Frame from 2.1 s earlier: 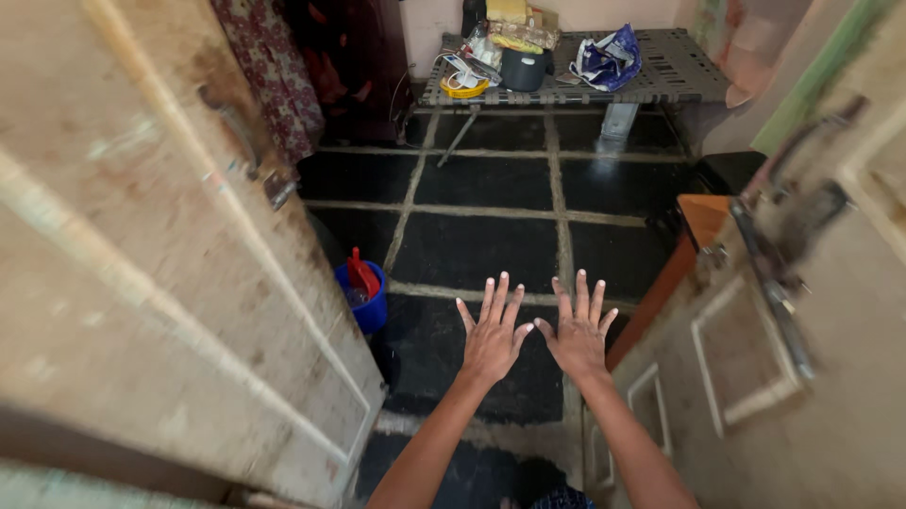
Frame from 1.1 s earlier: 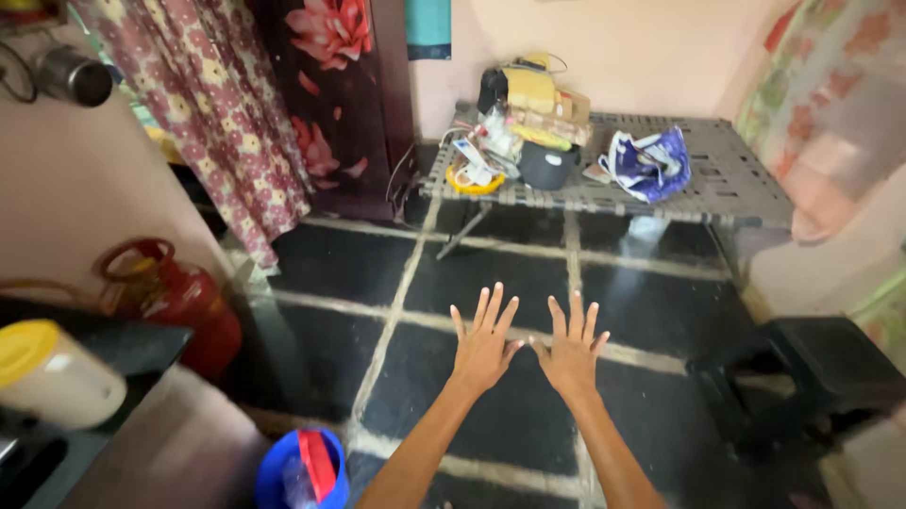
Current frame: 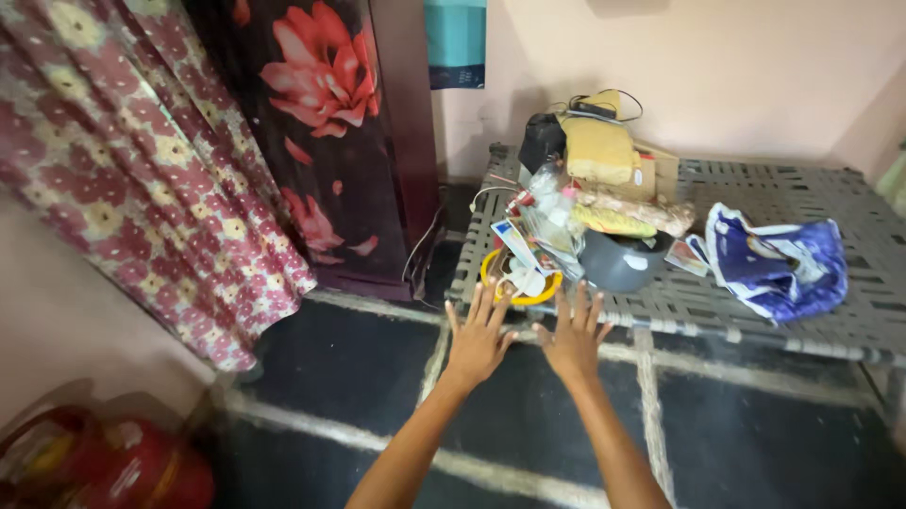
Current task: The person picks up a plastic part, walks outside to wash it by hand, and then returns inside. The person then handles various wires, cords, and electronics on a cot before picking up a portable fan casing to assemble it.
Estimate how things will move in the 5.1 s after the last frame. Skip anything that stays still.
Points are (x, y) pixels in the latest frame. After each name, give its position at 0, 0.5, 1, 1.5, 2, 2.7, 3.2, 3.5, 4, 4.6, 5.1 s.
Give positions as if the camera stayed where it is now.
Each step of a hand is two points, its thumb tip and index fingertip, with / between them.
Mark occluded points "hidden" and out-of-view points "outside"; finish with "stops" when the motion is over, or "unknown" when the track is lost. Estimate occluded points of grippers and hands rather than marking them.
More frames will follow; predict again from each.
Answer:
large clear bottle with red label and orange cap: (539, 188) (539, 188) (539, 188) (539, 188) (539, 188) (539, 188) (418, 215) (410, 182) (413, 165) (517, 241) (601, 335)
left hand: (513, 333)/(506, 289) (453, 246)/(444, 214) (421, 223)/(411, 194) (422, 216)/(419, 184) (434, 225)/(439, 195) (456, 227)/(468, 201) (445, 219)/(455, 211) (437, 189)/(437, 188) (431, 132)/(436, 130) (452, 247)/(511, 209) (505, 319)/(582, 286)
right hand: (534, 329)/(559, 287) (478, 247)/(490, 209) (449, 230)/(464, 197) (448, 211)/(465, 182) (452, 222)/(472, 196) (437, 246)/(457, 220) (419, 252)/(441, 229) (411, 234)/(447, 219) (408, 186)/(449, 179) (481, 222)/(529, 237) (528, 309)/(593, 336)

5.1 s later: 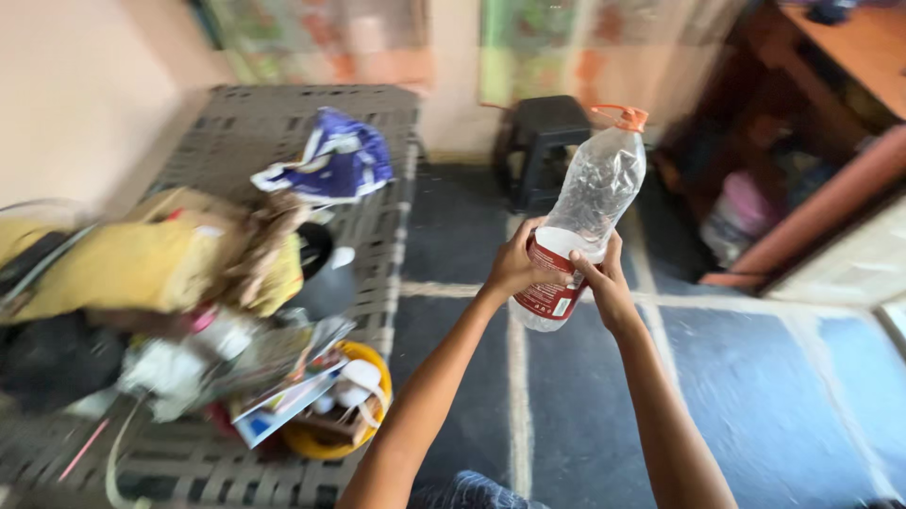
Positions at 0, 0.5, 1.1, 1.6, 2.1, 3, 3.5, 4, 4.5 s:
large clear bottle with red label and orange cap: (580, 223) (715, 188) (845, 157) outside outside outside outside outside outside
left hand: (569, 280)/(545, 218) (685, 241)/(671, 187) (802, 210)/(795, 159) (888, 191)/(887, 133) outside/(903, 57) outside outside outside outside
right hand: (577, 253)/(599, 220) (688, 220)/(731, 192) (807, 187)/(861, 172) (897, 159)/outside outside outside outside outside outside

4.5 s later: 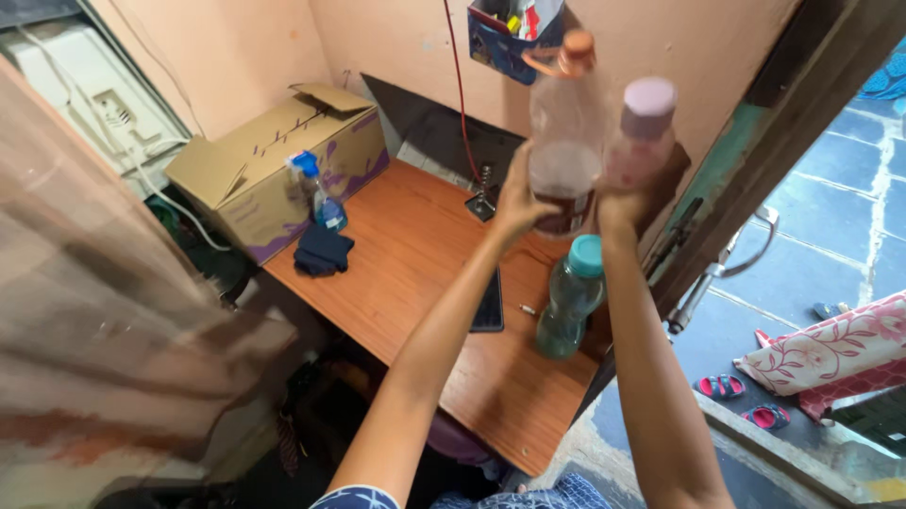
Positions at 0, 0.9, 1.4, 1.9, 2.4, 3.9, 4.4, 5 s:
large clear bottle with red label and orange cap: (566, 144) (578, 201) (534, 232) (534, 232) (534, 232) (534, 232) hidden hidden
pink water bottle: (637, 144) (633, 177) (613, 204) (613, 204) (613, 204) hidden hidden hidden
teal water bottle: (571, 300) (571, 300) (554, 307) (493, 200) (472, 183) (481, 258) hidden hidden
left hand: (563, 207)/(535, 136) (556, 256)/(542, 190) (550, 249)/(531, 188) (503, 223)/(490, 173) (485, 200)/(455, 171) (249, 467)/(166, 457) outside unknown
right hand: (602, 167)/(661, 140) (602, 180)/(639, 160) (538, 280)/(536, 236) (486, 157)/(491, 134) (483, 178)/(494, 139) (283, 456)/(276, 385) outside unknown

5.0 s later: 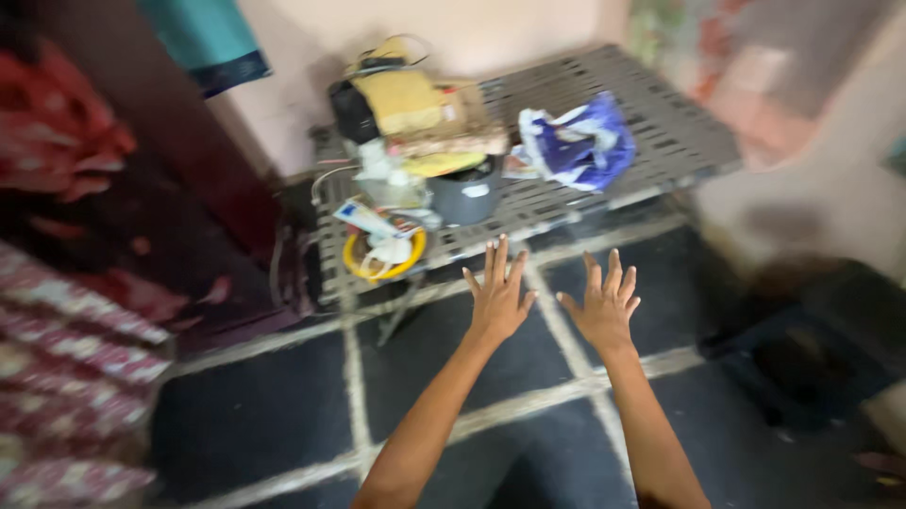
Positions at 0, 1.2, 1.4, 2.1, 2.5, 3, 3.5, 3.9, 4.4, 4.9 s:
black remote control: (382, 64) (382, 64) (382, 64) (382, 64) (382, 64) (382, 64) (382, 64) (382, 64) (383, 113) (367, 87)
long grey plastic strip: hidden (361, 81) (361, 81) (361, 81) (361, 81) (361, 81) (361, 81) (361, 81) (361, 81) (381, 99)
left hand: (537, 295)/(524, 254) (361, 256)/(354, 216) (342, 253)/(334, 213) (319, 236)/(316, 193) (325, 231)/(328, 193) (355, 186)/(363, 154) (387, 173)/(392, 151) (395, 166)/(398, 151) (416, 177)/(415, 175) (401, 146)/(403, 155)
right hand: (559, 300)/(589, 253) (393, 249)/(410, 210) (380, 247)/(396, 210) (352, 242)/(380, 208) (358, 237)/(388, 208) (372, 190)/(396, 163) (390, 185)/(413, 160) (399, 201)/(423, 182) (391, 194)/(412, 181) (409, 182)/(416, 171)

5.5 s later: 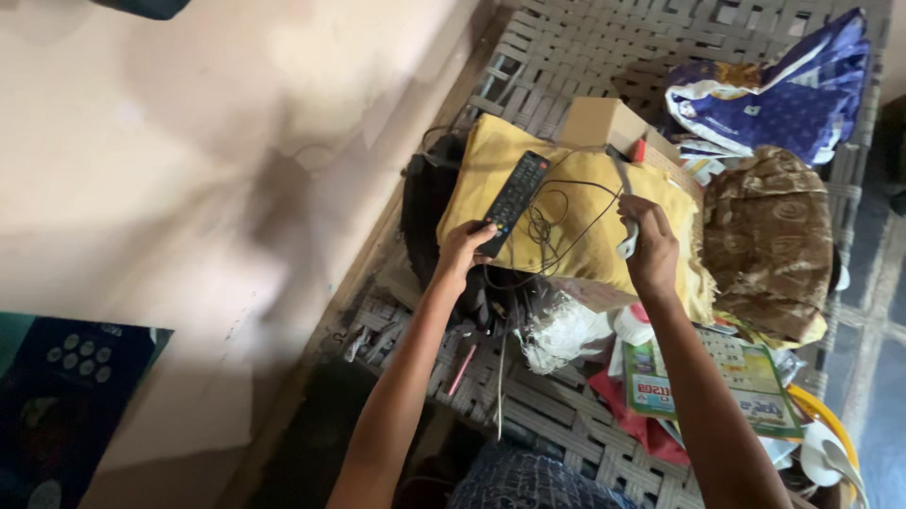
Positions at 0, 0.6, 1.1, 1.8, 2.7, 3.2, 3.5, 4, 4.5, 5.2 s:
black remote control: (511, 204) (524, 226) (531, 224) (600, 230) (632, 326) stops
long grey plastic strip: (626, 205) (629, 249) (634, 265) (590, 224) (488, 199) (520, 215) stops
thin black cable with plug: (549, 226) (596, 273) (574, 280) (608, 253) (590, 283) (643, 209) (634, 180) (671, 196) (700, 191) (791, 238)
left hand: (492, 226)/(495, 227) (507, 229)/(507, 232) (519, 216)/(515, 217) (579, 218)/(577, 210) (488, 182)/(482, 172) (631, 196)/(633, 196) (476, 66)/(485, 66) (629, 163)/(646, 162) (596, 130)/(605, 125) (741, 154)/(728, 149)
right hand: (627, 220)/(625, 208) (648, 278)/(630, 265) (631, 263)/(619, 254) (594, 296)/(579, 287) (633, 247)/(636, 242) (643, 206)/(643, 192) (704, 219)/(704, 213) (682, 176)/(672, 177) (835, 183)/(825, 152) (793, 243)/(712, 231)

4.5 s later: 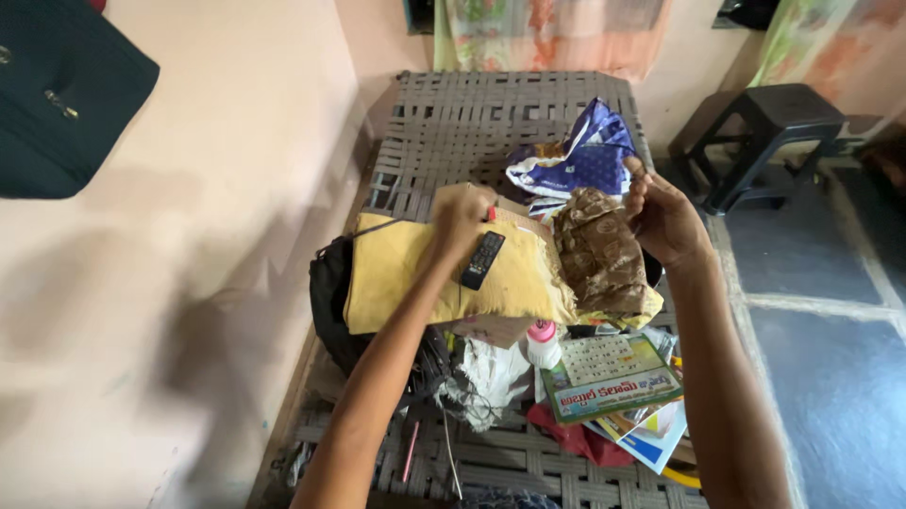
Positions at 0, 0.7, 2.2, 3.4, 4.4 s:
thin black cable with plug: (552, 206) (587, 200) (636, 250) (858, 154) (663, 220)
left hand: (488, 204)/(493, 199) (578, 182)/(571, 182) (608, 286)/(609, 295) (605, 202)/(597, 215) (615, 262)/(620, 254)
right hand: (648, 181)/(633, 165) (635, 222)/(587, 236) (732, 180)/(684, 156) outside (677, 167)/(659, 159)

